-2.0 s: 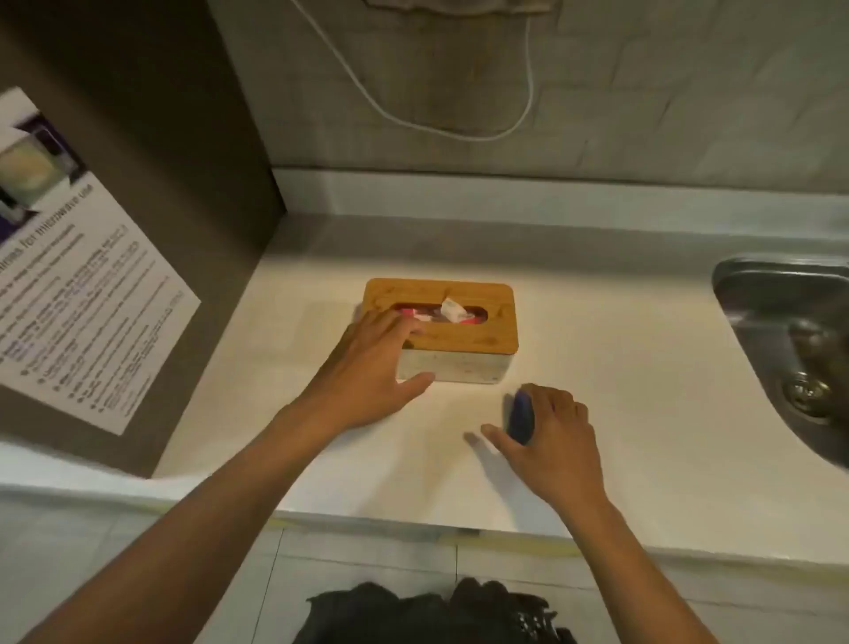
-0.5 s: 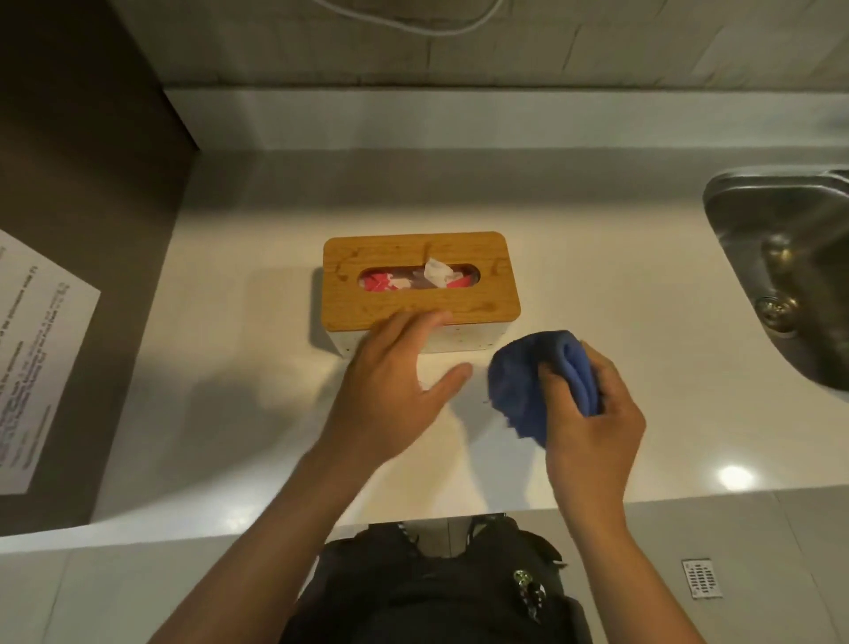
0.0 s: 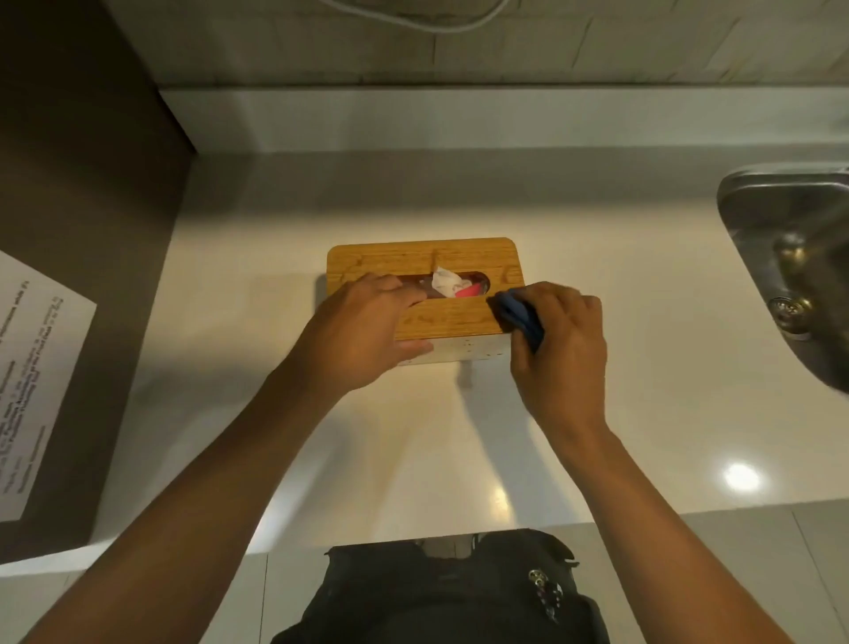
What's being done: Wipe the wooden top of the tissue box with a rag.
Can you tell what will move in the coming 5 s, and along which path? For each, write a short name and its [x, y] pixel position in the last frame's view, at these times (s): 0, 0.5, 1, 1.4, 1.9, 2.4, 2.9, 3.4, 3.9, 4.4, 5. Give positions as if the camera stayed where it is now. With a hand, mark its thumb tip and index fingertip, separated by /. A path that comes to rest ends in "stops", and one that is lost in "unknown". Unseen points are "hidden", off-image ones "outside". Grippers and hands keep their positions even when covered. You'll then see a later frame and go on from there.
blue rag: [519, 316] [515, 307] [517, 312] [517, 313] [517, 312] [514, 310] [519, 306] [505, 305] [493, 312] [491, 319] [460, 311]
left hand: [437, 341]/[435, 281] [436, 338]/[425, 282] [436, 337]/[427, 282] [435, 342]/[433, 285] [434, 339]/[429, 282] [437, 337]/[430, 281] [438, 343]/[432, 286] [436, 347]/[438, 290] [438, 347]/[438, 292] [366, 362]/[336, 242] [368, 356]/[336, 239]
right hand: [516, 322]/[513, 289] [503, 351]/[501, 303] [508, 370]/[500, 311] [508, 374]/[499, 316] [513, 361]/[500, 313] [503, 352]/[487, 316] [483, 357]/[474, 314] [474, 354]/[459, 309] [470, 374]/[449, 320] [474, 381]/[458, 327] [434, 357]/[416, 317]

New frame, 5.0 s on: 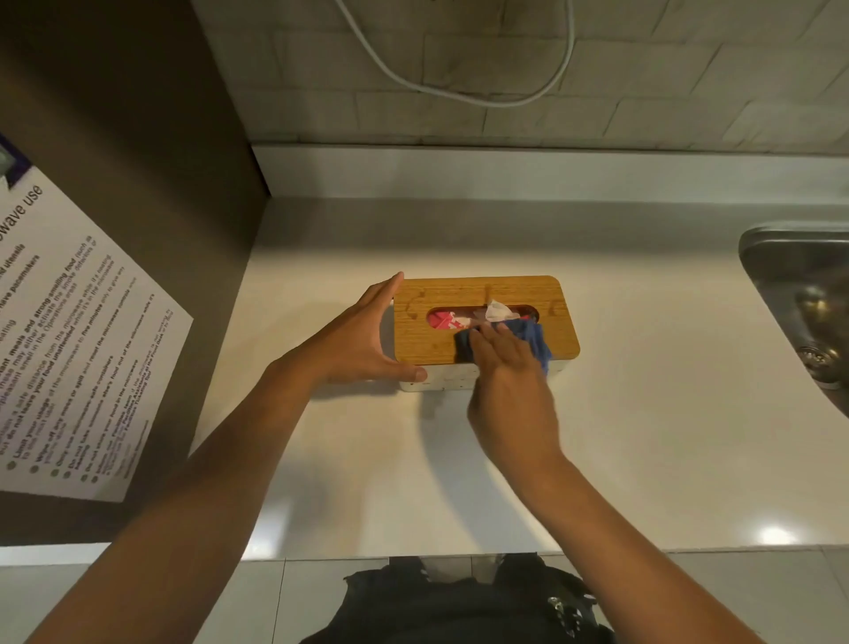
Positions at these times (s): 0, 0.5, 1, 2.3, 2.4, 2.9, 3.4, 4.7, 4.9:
blue rag: [515, 337] [513, 334] [506, 340] [498, 339] [513, 338] [515, 327] [505, 328] [488, 327] [466, 340]
right hand: [491, 378]/[474, 341] [489, 389]/[479, 340] [488, 394]/[474, 348] [482, 399]/[462, 349] [509, 399]/[483, 348] [493, 380]/[479, 341] [477, 379]/[464, 338] [476, 380]/[454, 341] [455, 399]/[429, 363]

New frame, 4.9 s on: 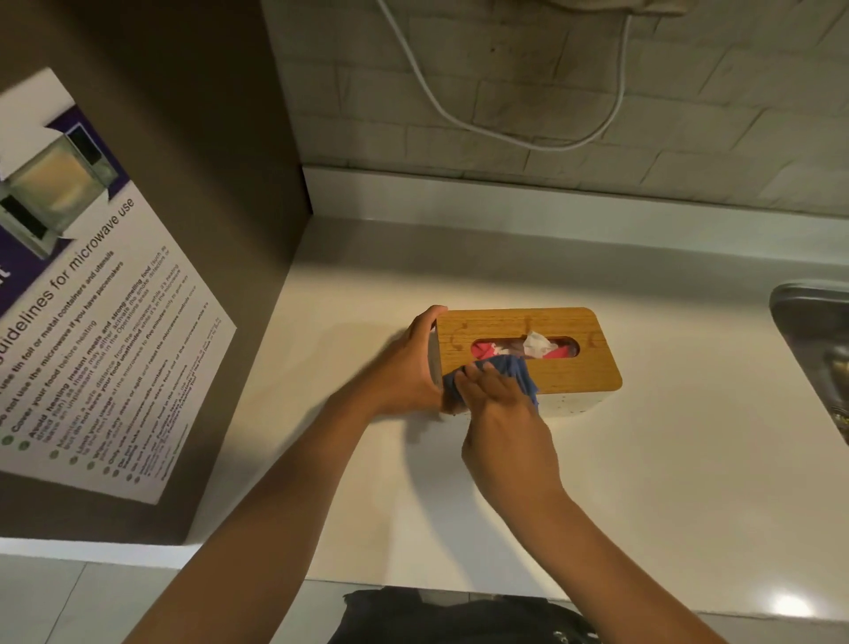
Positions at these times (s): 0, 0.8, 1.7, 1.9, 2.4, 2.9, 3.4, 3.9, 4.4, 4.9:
blue rag: [503, 373] [499, 359] [490, 348] [500, 332] [492, 322] [493, 315] [485, 322] [494, 326] [506, 320] [534, 307]
left hand: [470, 404]/[450, 309] [465, 407]/[448, 310] [471, 389]/[447, 310] [468, 409]/[444, 309] [462, 407]/[447, 314] [467, 409]/[447, 313] [464, 407]/[443, 315] [463, 417]/[442, 314] [476, 409]/[449, 291] [483, 393]/[461, 304]
right hand: [488, 431]/[465, 393] [463, 417]/[455, 368] [467, 408]/[454, 361] [466, 401]/[466, 346] [457, 374]/[454, 344] [451, 355]/[449, 334] [448, 375]/[445, 343] [458, 384]/[452, 347] [457, 373]/[461, 338] [491, 324]/[492, 297]

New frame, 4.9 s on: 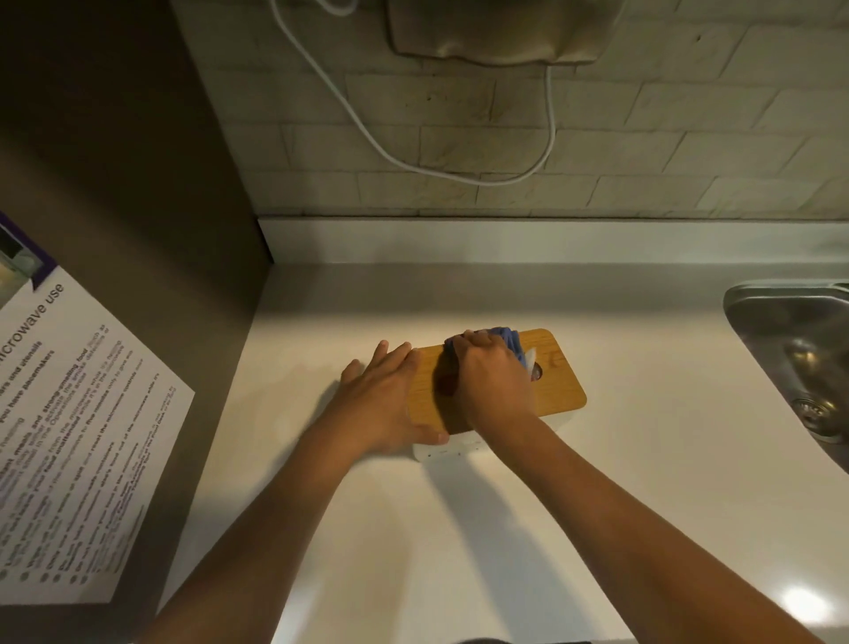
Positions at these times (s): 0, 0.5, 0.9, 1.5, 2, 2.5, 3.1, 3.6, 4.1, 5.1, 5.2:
blue rag: [494, 341] [497, 342] [494, 345] [489, 354] [512, 336] [496, 316] [541, 348] [512, 334] [513, 349] [564, 356] [578, 358]
tissue box with wooden lid: [491, 386] [491, 387] [492, 387] [492, 387] [493, 388] [496, 388] [502, 398] [504, 397] [499, 399] [511, 402] [510, 403]
left hand: [451, 435]/[423, 345] [449, 434]/[423, 350] [450, 437]/[427, 360] [451, 437]/[423, 360] [445, 440]/[423, 356] [483, 416]/[445, 328] [505, 432]/[469, 342] [507, 430]/[467, 340] [508, 430]/[470, 339] [514, 434]/[478, 340] [514, 434]/[476, 339]
right hand: [454, 362]/[453, 335] [454, 359]/[454, 337] [449, 361]/[447, 346] [451, 399]/[450, 378] [478, 365]/[468, 353] [515, 322]/[484, 316] [554, 359]/[530, 341] [481, 377]/[474, 361] [499, 377]/[492, 357] [565, 375]/[547, 362] [571, 390]/[556, 374]

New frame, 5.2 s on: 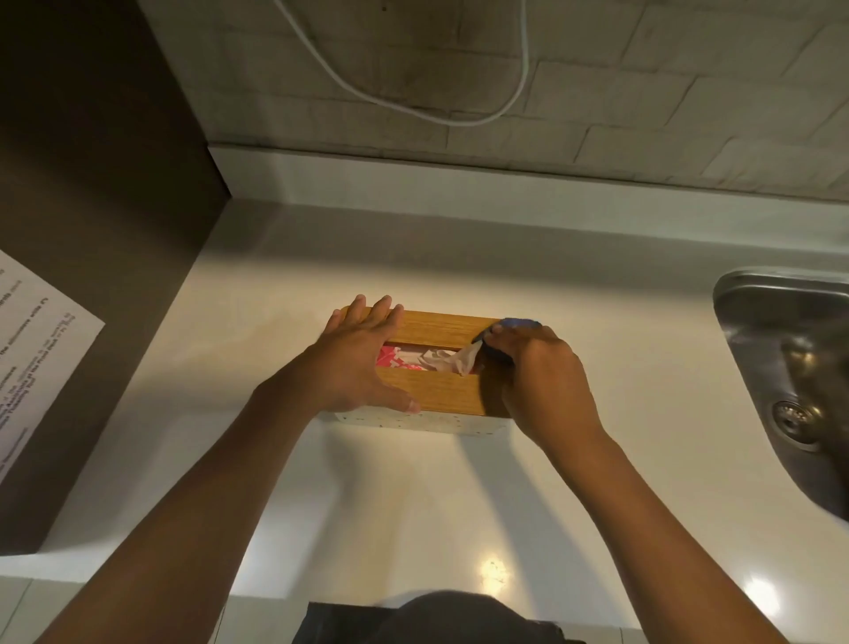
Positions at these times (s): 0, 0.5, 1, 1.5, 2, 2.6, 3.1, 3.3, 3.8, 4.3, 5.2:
blue rag: [507, 329] [513, 351] [509, 340] [508, 338] [513, 344] [524, 382] [516, 390] [522, 377] [490, 399] [479, 389] [379, 340]
left hand: [421, 403]/[404, 298] [420, 404]/[403, 300] [421, 403]/[406, 298] [420, 405]/[406, 299] [422, 403]/[406, 298] [432, 401]/[407, 299] [430, 402]/[405, 299] [384, 390]/[369, 290] [365, 380]/[367, 320] [368, 386]/[367, 319] [355, 405]/[350, 303]
right hand: [494, 362]/[482, 344] [517, 390]/[497, 366] [507, 368]/[492, 349] [513, 378]/[492, 350] [500, 398]/[485, 374] [522, 454]/[498, 398] [514, 464]/[489, 402] [513, 446]/[492, 394] [481, 478]/[457, 409] [458, 459]/[442, 395] [342, 401]/[329, 367]

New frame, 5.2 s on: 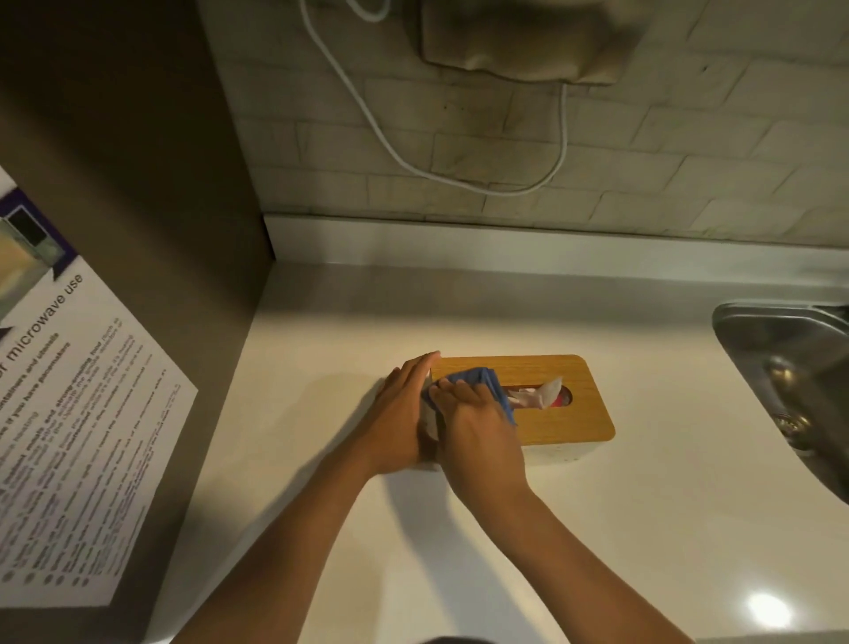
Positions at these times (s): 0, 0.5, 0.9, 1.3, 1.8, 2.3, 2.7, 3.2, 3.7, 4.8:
blue rag: [478, 386] [477, 373] [545, 350] [507, 361] [555, 349] [591, 395] [577, 377] [573, 368] [588, 381] [664, 492]
left hand: [456, 449]/[435, 354] [463, 452]/[440, 354] [468, 456]/[441, 352] [467, 457]/[441, 354] [515, 447]/[478, 346] [514, 451]/[480, 351] [512, 451]/[479, 352] [510, 454]/[481, 350] [511, 453]/[477, 349] [493, 440]/[496, 391]
right hand: [448, 447]/[434, 415] [437, 418]/[429, 391] [505, 374]/[501, 351] [473, 385]/[463, 355] [532, 369]/[514, 351] [603, 400]/[583, 380] [598, 392]/[575, 373] [590, 382]/[569, 367] [591, 405]/[579, 390] [684, 483]/[671, 451]

